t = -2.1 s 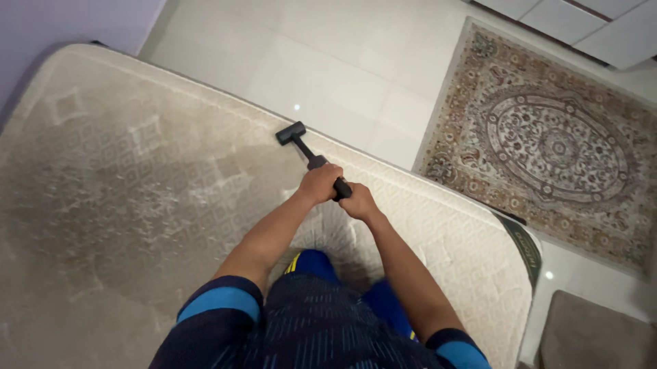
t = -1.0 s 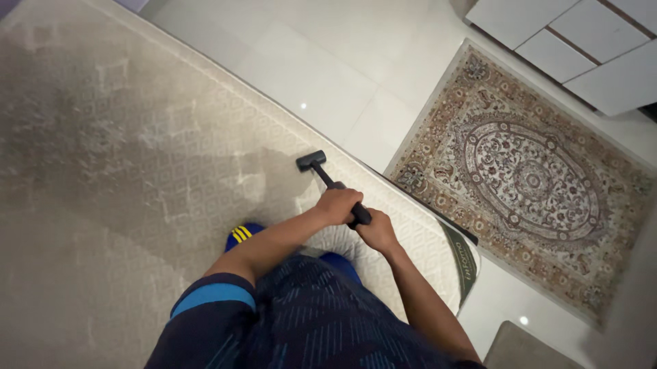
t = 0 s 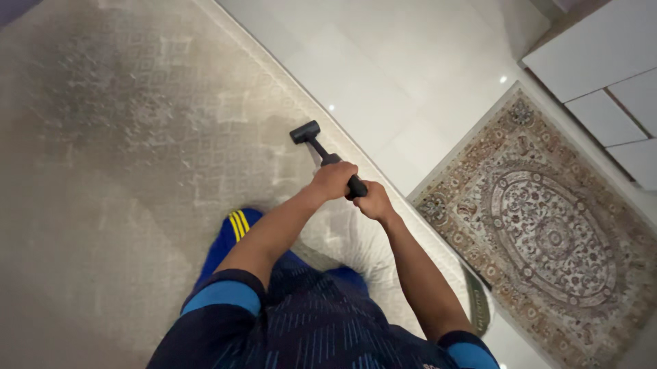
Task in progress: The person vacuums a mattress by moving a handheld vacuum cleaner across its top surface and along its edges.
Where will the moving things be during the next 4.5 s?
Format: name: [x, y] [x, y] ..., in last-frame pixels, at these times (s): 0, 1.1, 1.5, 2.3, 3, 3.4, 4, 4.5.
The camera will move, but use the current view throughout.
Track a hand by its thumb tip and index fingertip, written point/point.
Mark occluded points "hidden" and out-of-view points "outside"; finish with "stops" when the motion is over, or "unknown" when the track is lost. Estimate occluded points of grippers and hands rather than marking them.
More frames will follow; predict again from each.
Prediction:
black handheld vacuum cleaner: [331, 160] [288, 114] [292, 111] [322, 151] [315, 143] [303, 122] [272, 83] [253, 62]
left hand: [348, 189]/[351, 179] [299, 144]/[301, 137] [306, 141]/[304, 134] [334, 181]/[338, 171] [332, 170]/[333, 160] [317, 149]/[319, 139] [287, 110]/[290, 101] [267, 90]/[271, 84]
right hand: [356, 202]/[353, 196] [295, 159]/[297, 154] [300, 154]/[301, 150] [335, 194]/[337, 190] [334, 179]/[340, 175] [318, 155]/[323, 154] [286, 118]/[290, 117] [257, 95]/[263, 97]

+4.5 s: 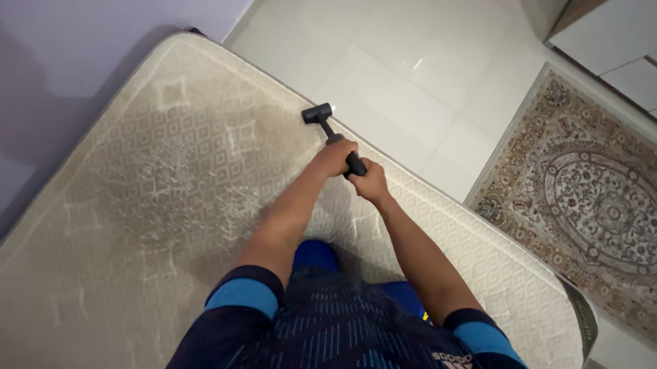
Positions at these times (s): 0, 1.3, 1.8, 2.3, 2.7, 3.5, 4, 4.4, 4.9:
black handheld vacuum cleaner: [335, 140] [317, 140] [307, 133] [312, 159] [294, 139] [292, 130] [327, 159] [345, 173] [330, 156]
left hand: [350, 162]/[353, 156] [333, 164]/[337, 153] [326, 154]/[326, 147] [332, 187]/[335, 172] [316, 164]/[315, 155] [311, 157]/[313, 145] [350, 185]/[348, 174] [371, 191]/[368, 185] [352, 172]/[351, 163]
right hand: [349, 175]/[355, 175] [334, 173]/[338, 166] [323, 169]/[325, 161] [339, 197]/[339, 191] [315, 176]/[317, 169] [311, 164]/[315, 161] [349, 193]/[350, 187] [372, 206]/[371, 199] [355, 182]/[357, 177]

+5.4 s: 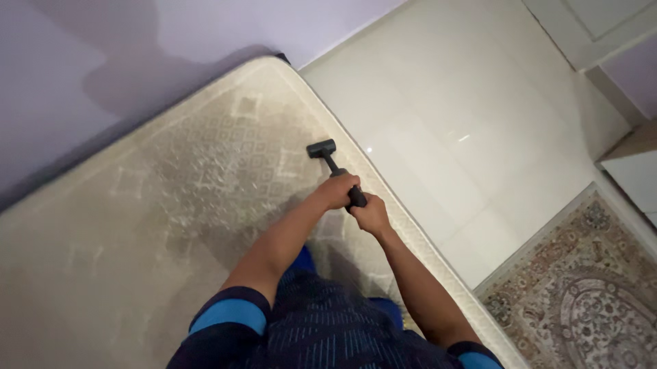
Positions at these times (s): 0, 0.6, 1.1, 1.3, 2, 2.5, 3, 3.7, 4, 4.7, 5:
black handheld vacuum cleaner: [339, 173] [321, 135] [325, 133] [329, 141] [361, 189] [356, 184] [350, 165] [321, 129] [302, 110] [282, 76] [282, 75]
left hand: [352, 195]/[356, 188] [329, 161]/[336, 154] [333, 162]/[337, 152] [337, 171]/[341, 161] [375, 221]/[378, 209] [369, 209]/[374, 199] [362, 189]/[364, 178] [336, 155]/[340, 145] [315, 139]/[320, 127] [290, 103]/[294, 92] [291, 100]/[291, 93]
right hand: [351, 207]/[353, 207] [323, 166]/[328, 168] [329, 168]/[335, 167] [334, 181]/[338, 174] [380, 232]/[378, 229] [369, 219]/[373, 216] [363, 197]/[364, 194] [337, 161]/[337, 162] [313, 144]/[314, 143] [287, 109]/[293, 111] [287, 113]/[293, 111]

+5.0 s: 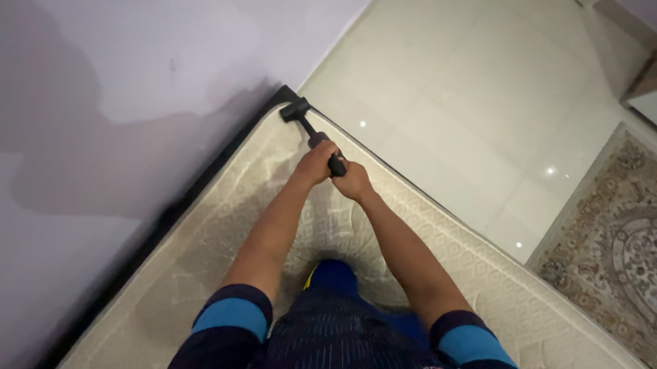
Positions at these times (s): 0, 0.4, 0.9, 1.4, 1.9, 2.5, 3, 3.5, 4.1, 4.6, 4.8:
black handheld vacuum cleaner: [318, 139] [349, 163] [381, 185] [397, 214] [362, 192] [314, 156] [293, 153] [310, 176] [347, 212] [353, 227] [335, 220]
left hand: [335, 164]/[334, 156] [371, 187]/[368, 179] [401, 209]/[401, 201] [417, 242]/[419, 226] [383, 215]/[385, 202] [336, 176]/[334, 166] [316, 173]/[314, 166] [336, 198]/[335, 185] [374, 236]/[373, 224] [381, 246]/[378, 234] [361, 236]/[361, 225]
right hand: [335, 178]/[338, 172] [367, 199]/[369, 197] [400, 222]/[402, 221] [430, 257]/[424, 249] [391, 226]/[392, 219] [338, 188]/[339, 185] [322, 186]/[321, 178] [347, 208]/[344, 200] [383, 245]/[381, 235] [395, 259]/[389, 249] [374, 251]/[367, 241]

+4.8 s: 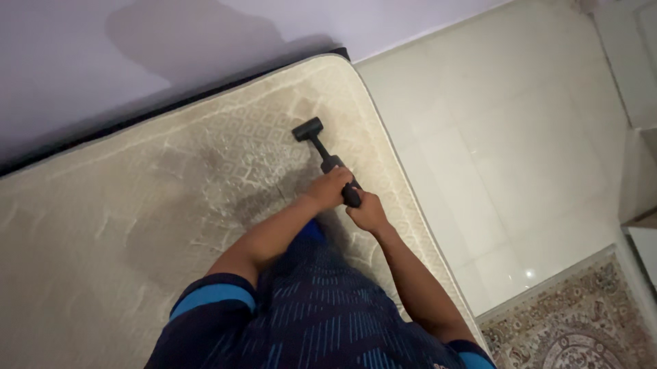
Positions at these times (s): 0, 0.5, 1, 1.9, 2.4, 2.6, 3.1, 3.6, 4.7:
black handheld vacuum cleaner: [332, 164] [310, 126] [294, 101] [295, 127] [313, 159] [308, 159] [275, 133] [260, 116] [274, 124]
left hand: [346, 190]/[351, 180] [327, 151]/[326, 140] [307, 126]/[309, 116] [317, 154]/[317, 143] [333, 186]/[335, 175] [330, 187]/[331, 175] [296, 158]/[297, 146] [281, 136]/[279, 129] [296, 150]/[295, 138]
right hand: [351, 207]/[349, 197] [323, 158]/[325, 155] [305, 136]/[308, 132] [319, 165]/[320, 160] [345, 200]/[339, 195] [336, 200]/[332, 194] [300, 169]/[300, 163] [285, 152]/[287, 148] [305, 161]/[306, 157]

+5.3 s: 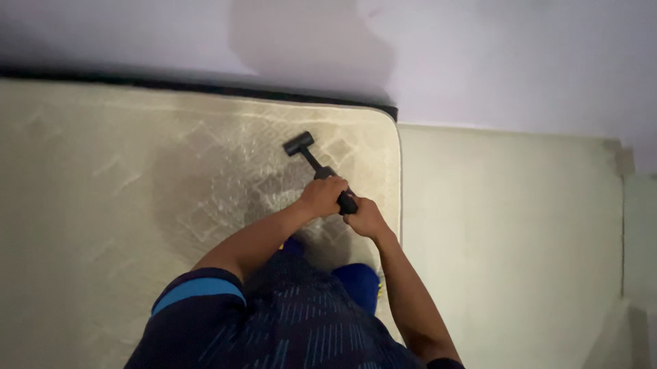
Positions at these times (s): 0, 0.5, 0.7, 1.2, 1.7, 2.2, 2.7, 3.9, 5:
black handheld vacuum cleaner: [324, 174] [319, 170] [308, 165] [267, 149] [205, 132] [172, 127] [179, 124] [182, 104] [130, 111]
left hand: [339, 202]/[342, 192] [340, 188]/[339, 178] [331, 180]/[330, 169] [292, 163]/[292, 152] [235, 152]/[233, 138] [203, 144]/[198, 130] [213, 137]/[207, 127] [214, 108]/[204, 100] [168, 114]/[157, 105]
right hand: [347, 217]/[348, 210] [346, 199]/[348, 194] [337, 193]/[339, 189] [299, 176]/[301, 174] [236, 158]/[241, 155] [201, 153]/[207, 147] [212, 145]/[219, 140] [214, 113]/[217, 114] [161, 121]/[169, 116]

